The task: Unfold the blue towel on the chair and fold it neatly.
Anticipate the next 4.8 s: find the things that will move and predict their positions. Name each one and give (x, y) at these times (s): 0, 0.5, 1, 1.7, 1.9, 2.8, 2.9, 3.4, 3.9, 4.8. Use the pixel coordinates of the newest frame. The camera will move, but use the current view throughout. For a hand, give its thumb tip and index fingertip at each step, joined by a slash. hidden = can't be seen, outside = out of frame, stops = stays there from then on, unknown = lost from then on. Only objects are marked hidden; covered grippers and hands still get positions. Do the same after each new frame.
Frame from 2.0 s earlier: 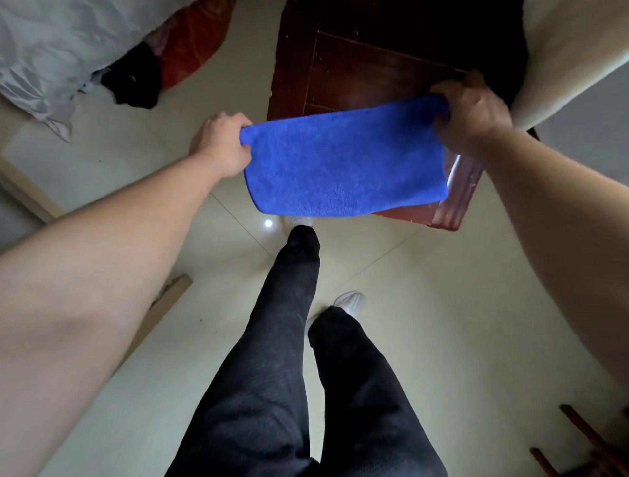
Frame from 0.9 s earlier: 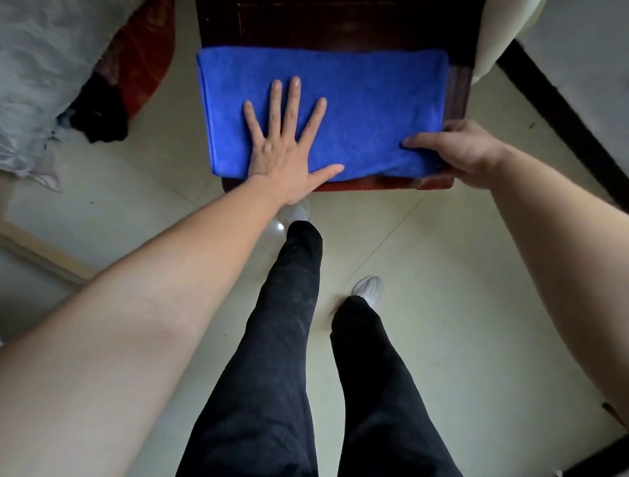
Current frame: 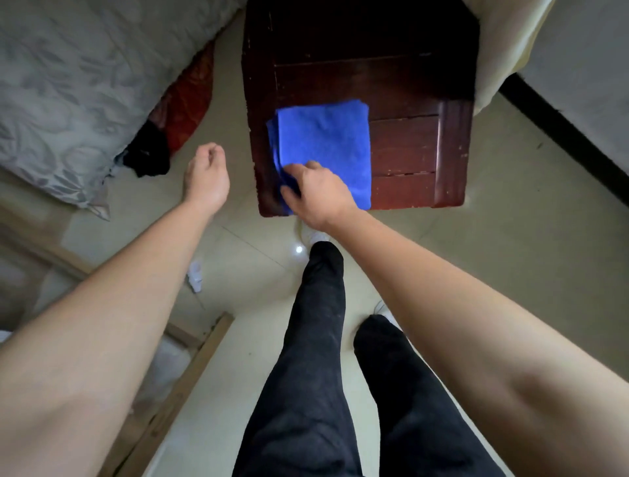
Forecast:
blue towel: (324, 149) (321, 159) (321, 158) (318, 153) (316, 149) outside hidden hidden outside outside
left hand: (217, 148)/(222, 149) (302, 207)/(281, 149) (300, 212)/(276, 125) (292, 186)/(293, 121) (292, 184)/(286, 126) unknown
right hand: (286, 188)/(292, 180) (354, 195)/(350, 171) (359, 213)/(358, 119) (349, 184)/(343, 117) (357, 179)/(343, 120) unknown

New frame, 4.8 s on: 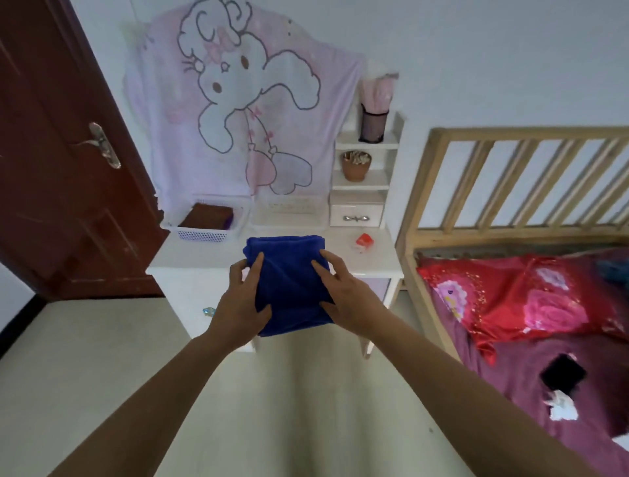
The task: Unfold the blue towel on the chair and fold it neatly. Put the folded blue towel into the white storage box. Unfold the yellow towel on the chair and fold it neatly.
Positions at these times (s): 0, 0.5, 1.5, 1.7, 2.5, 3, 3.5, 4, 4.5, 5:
blue towel: (289, 283) (240, 198) (199, 209) (198, 207) (193, 200) (191, 207) (191, 207) hidden hidden hidden
left hand: (269, 305)/(257, 251) (225, 215)/(220, 182) (189, 218)/(199, 197) (186, 218)/(198, 196) (190, 204)/(198, 187) (211, 163)/(219, 153) (251, 202)/(274, 188) outside unknown
right hand: (324, 303)/(318, 259) (263, 214)/(260, 189) (206, 214)/(217, 204) (203, 212)/(216, 199) (202, 204)/(217, 188) (231, 178)/(251, 165) (269, 252)/(307, 236) unknown

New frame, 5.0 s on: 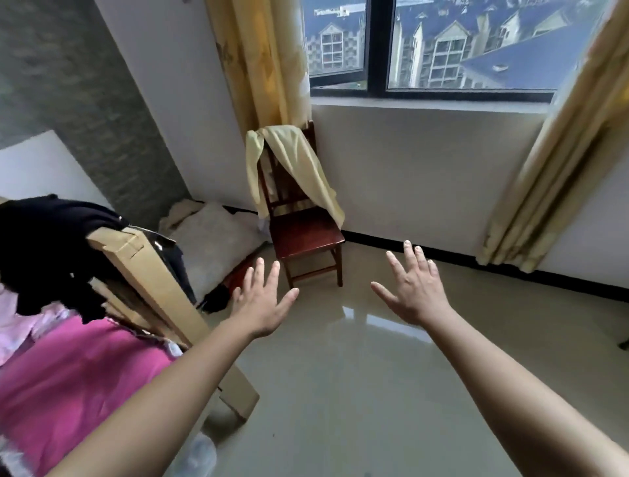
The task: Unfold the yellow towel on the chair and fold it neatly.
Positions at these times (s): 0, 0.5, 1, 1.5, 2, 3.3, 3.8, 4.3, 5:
yellow striped towel: (295, 165) (295, 165) (295, 165) (295, 165) (282, 163) (295, 196) (308, 188) (288, 173) (291, 51)
left hand: (295, 287)/(274, 259) (285, 184)/(269, 170) (286, 132)/(274, 124) (280, 135)/(267, 140) (276, 136)/(273, 139) (310, 209)/(306, 215) (295, 144)/(297, 153) (256, 127)/(254, 138) outside
right hand: (375, 281)/(393, 250) (335, 178)/(344, 157) (323, 127)/(330, 113) (306, 128)/(309, 128) (298, 134)/(303, 135) (340, 191)/(346, 191) (327, 139)/(325, 149) (302, 128)/(303, 137) outside

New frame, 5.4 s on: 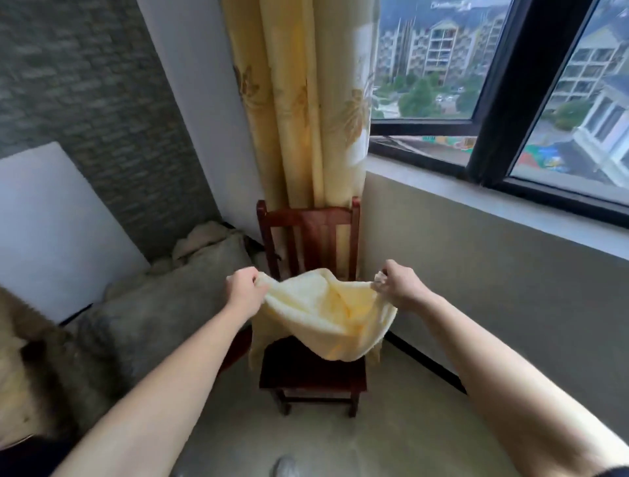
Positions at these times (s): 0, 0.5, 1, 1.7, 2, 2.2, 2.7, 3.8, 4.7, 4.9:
yellow striped towel: (322, 313) (305, 355) (295, 321) (288, 290) (293, 288) (291, 290) (301, 277) (299, 276) stops
left hand: (264, 284)/(255, 288) (248, 257)/(245, 257) (215, 264)/(216, 252) (270, 213)/(266, 214) (273, 208)/(265, 207) (252, 232)/(248, 227) (251, 203)/(247, 208) (226, 233)/(233, 233) (274, 232)/(276, 232) (259, 230)/(259, 230)
right hand: (372, 282)/(383, 279) (338, 240)/(346, 238) (414, 239)/(416, 241) (336, 272)/(343, 258) (302, 262)/(305, 263) (328, 233)/(324, 230) (351, 221)/(358, 218) (339, 266)/(352, 259) (333, 269)/(343, 265) (350, 269)/(357, 272)

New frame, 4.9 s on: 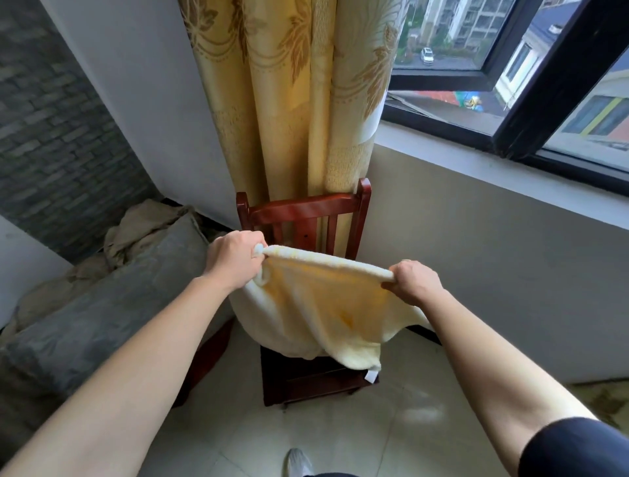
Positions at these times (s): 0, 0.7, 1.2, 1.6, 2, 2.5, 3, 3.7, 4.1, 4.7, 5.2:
yellow striped towel: (322, 305) (349, 295) (377, 292) (402, 305) (372, 350) (341, 325) (315, 352) (320, 336) (322, 330) (317, 339) (312, 343)
left hand: (262, 249)/(262, 249) (251, 263)/(227, 241) (249, 236)/(218, 252) (324, 242)/(317, 249) (315, 329)/(298, 342) (284, 306)/(285, 313) (276, 362)/(272, 369) (285, 348)/(284, 353) (275, 336)/(281, 342) (290, 354)/(282, 346) (271, 352)/(266, 340)
right hand: (383, 282)/(391, 283) (463, 248)/(478, 251) (492, 222)/(508, 228) (465, 184)/(475, 208) (419, 300)/(431, 307) (390, 252)/(391, 265) (337, 309)/(342, 322) (321, 334)/(323, 336) (288, 355)/(283, 348) (301, 295)/(298, 294) (308, 310)/(303, 302)

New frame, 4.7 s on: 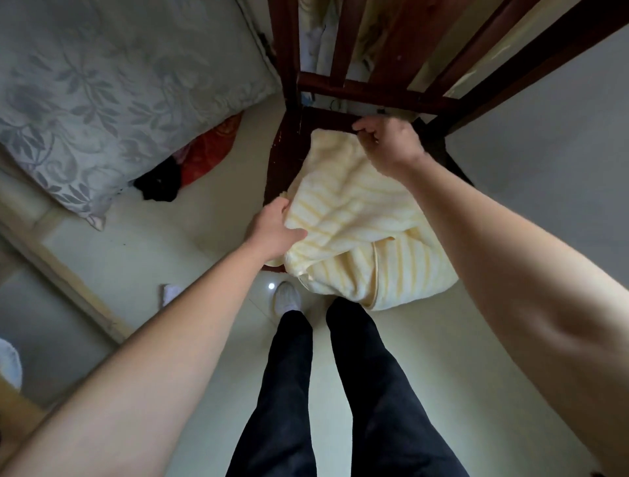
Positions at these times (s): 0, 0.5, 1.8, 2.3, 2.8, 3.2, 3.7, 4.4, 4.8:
left hand: (307, 233)/(297, 213) (275, 222)/(272, 197) unknown
right hand: (361, 130)/(355, 123) (364, 166)/(360, 145) unknown

